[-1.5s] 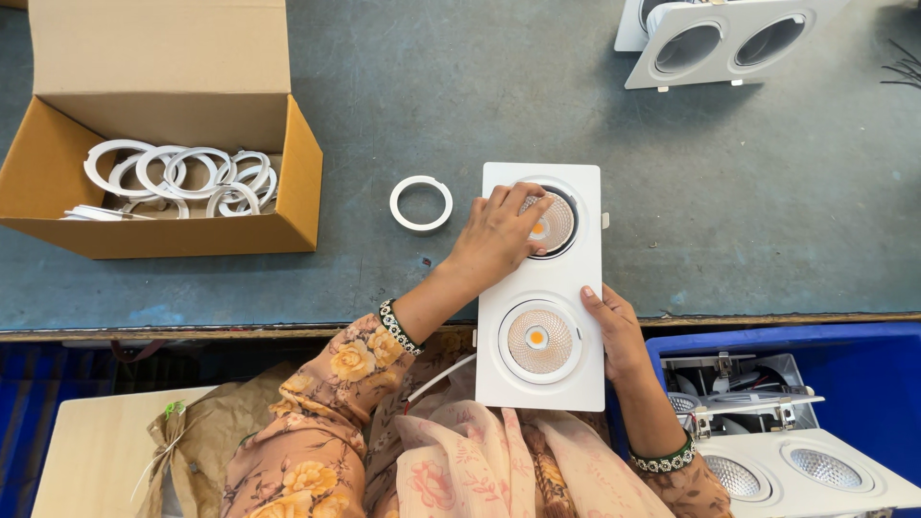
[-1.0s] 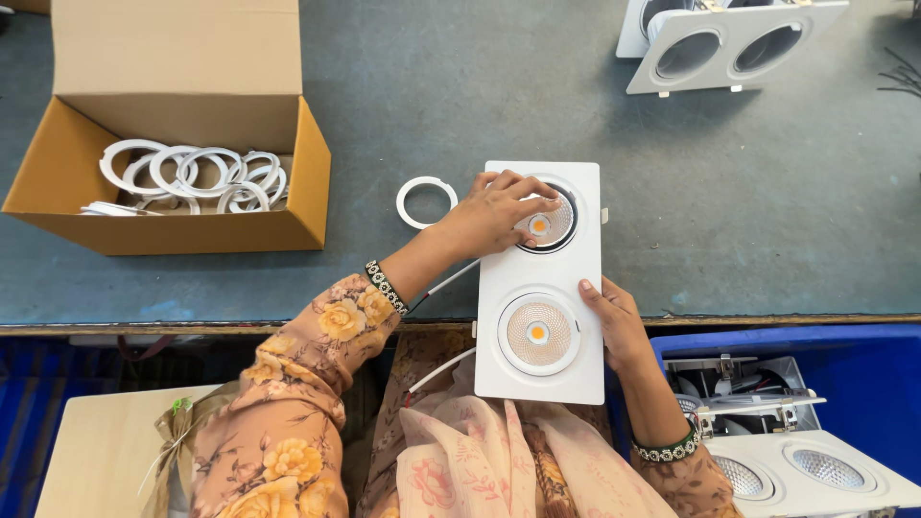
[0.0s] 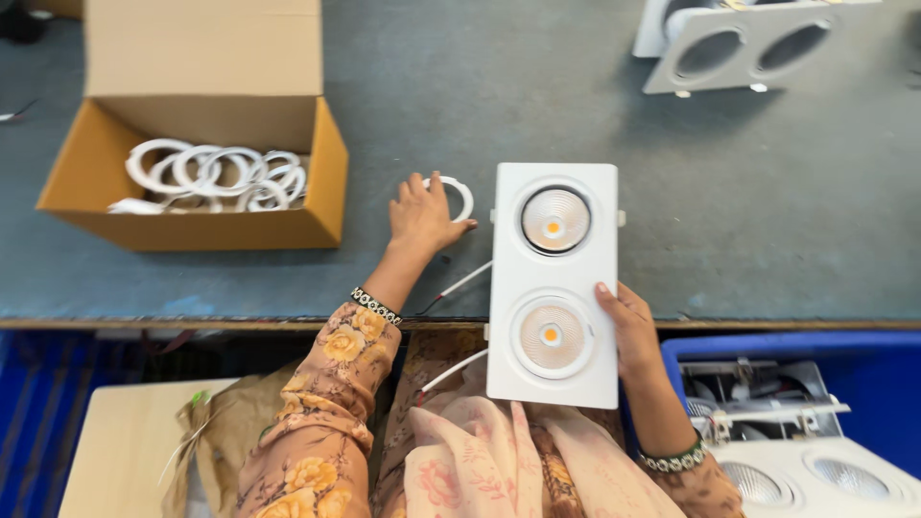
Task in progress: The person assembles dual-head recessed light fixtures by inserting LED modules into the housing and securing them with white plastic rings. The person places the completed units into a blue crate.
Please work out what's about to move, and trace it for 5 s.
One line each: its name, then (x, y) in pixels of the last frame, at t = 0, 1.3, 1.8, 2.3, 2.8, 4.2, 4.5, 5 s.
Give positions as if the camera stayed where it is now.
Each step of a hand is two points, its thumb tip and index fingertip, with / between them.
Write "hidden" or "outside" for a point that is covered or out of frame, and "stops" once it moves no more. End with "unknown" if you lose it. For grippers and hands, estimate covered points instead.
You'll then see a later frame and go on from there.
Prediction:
white plastic ring: (446, 200) (571, 222) (570, 222) hidden hidden hidden hidden hidden
left hand: (467, 222)/(430, 177) (571, 262)/(562, 181) (584, 265)/(565, 186) (633, 220)/(608, 165) (631, 224)/(603, 161) (627, 231)/(609, 171) (622, 231)/(605, 173) (621, 230)/(600, 171)
right hand: (600, 290)/(584, 281) (594, 299)/(573, 290) (594, 299)/(573, 290) (591, 295)/(573, 286) (586, 292)/(570, 284) (579, 309)/(567, 300) stops

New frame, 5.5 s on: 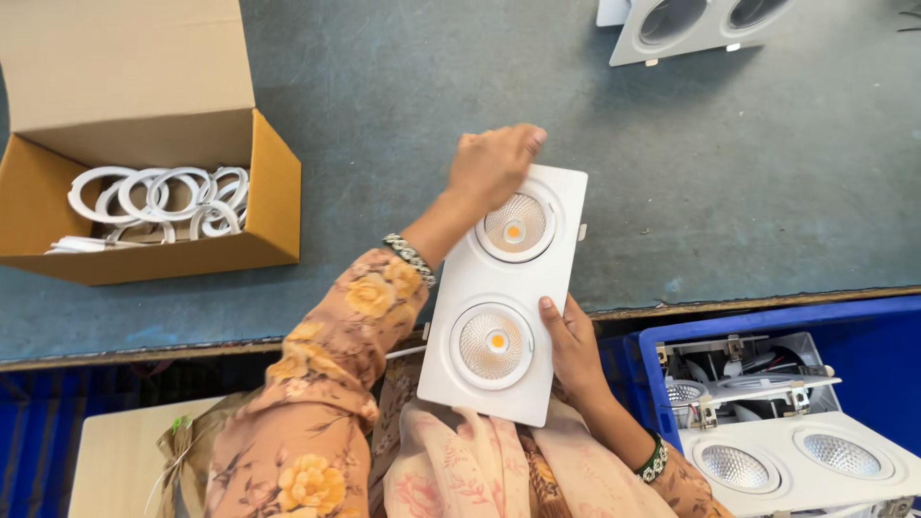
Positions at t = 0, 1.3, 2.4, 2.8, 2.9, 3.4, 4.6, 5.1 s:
white dual-head light fixture: (505, 288) (516, 293) (495, 285) (497, 278) (502, 283) (500, 283) (532, 281) (542, 287)
white plastic ring: (515, 223) (518, 227) hidden hidden (494, 215) (501, 218) (504, 234) (516, 235)
left hand: (539, 143)/(534, 142) (524, 167)/(494, 174) (471, 138)/(473, 137) (468, 136)/(471, 137) (468, 136)/(472, 138) (465, 133)/(472, 138) (490, 219)/(500, 161) (524, 214)/(515, 182)
right hand: (542, 301)/(528, 289) (549, 289)/(538, 290) (435, 226)/(474, 129) (428, 230)/(465, 129) (444, 235)/(485, 119) (592, 221)/(573, 209) (548, 266)/(550, 241) (547, 296)/(547, 289)

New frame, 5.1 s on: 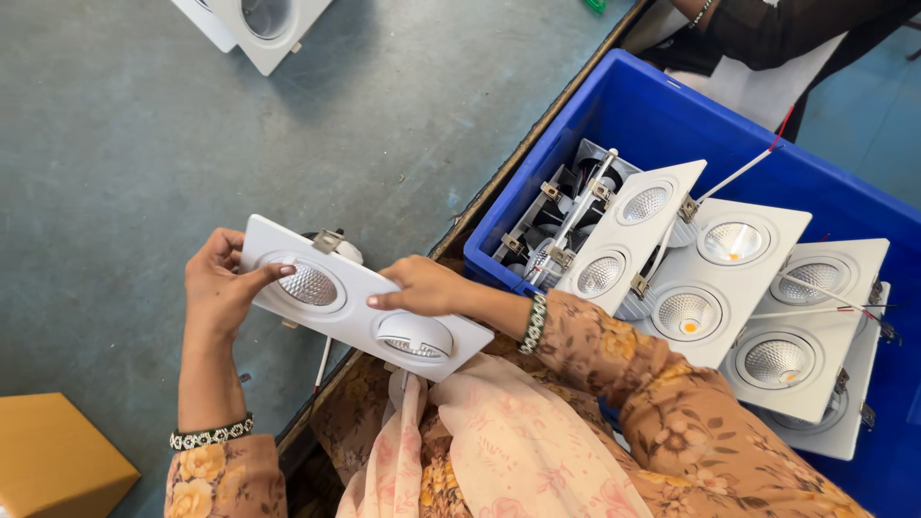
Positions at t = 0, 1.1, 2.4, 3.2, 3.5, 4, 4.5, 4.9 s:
white dual-head light fixture: (363, 304) (583, 169) (567, 207) (548, 180) stops
white plastic ring: (305, 283) (595, 131) hidden hidden hidden hidden hidden hidden
white dual-head light fixture: (626, 237) (626, 237) (626, 237) (626, 237) (626, 237) (626, 237) (620, 220) (645, 218)
left hand: (295, 262)/(265, 244) (351, 270)/(343, 263) (349, 275)/(345, 269) (350, 273)/(346, 268) (353, 266)/(350, 261) (347, 269)/(345, 266) (352, 266)/(348, 261) (356, 268)/(352, 264)
right hand: (372, 307)/(375, 299) (605, 146)/(605, 150) (574, 195)/(572, 202) (635, 198)/(628, 187) (597, 299)/(592, 294) (650, 206)/(656, 233) (638, 214)/(641, 227) (660, 212)/(660, 213)

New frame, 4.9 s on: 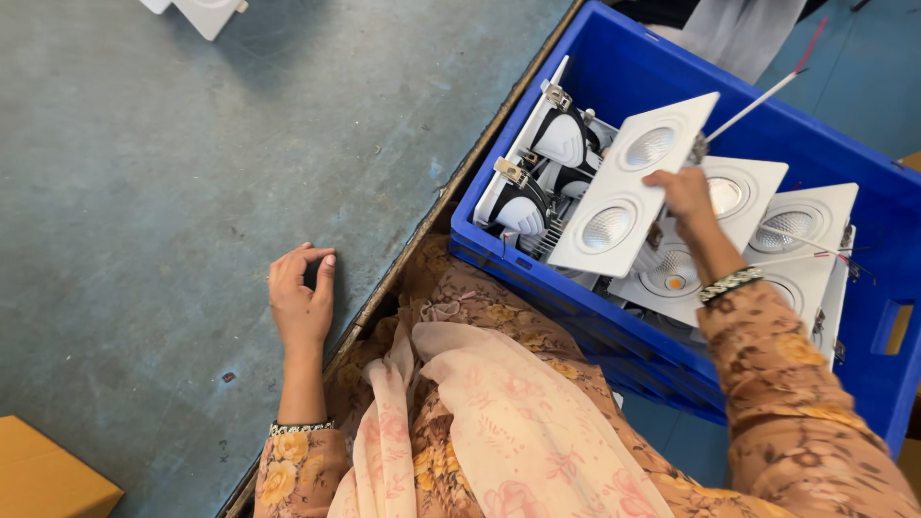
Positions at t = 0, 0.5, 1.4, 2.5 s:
white dual-head light fixture: (532, 158) (532, 158) (530, 155) (556, 166)
white dual-head light fixture: (630, 187) (627, 203) (622, 216) (622, 216)
right hand: (646, 181)/(646, 181) (636, 196)/(637, 203) (557, 125)/(555, 156) (585, 153)/(590, 170)

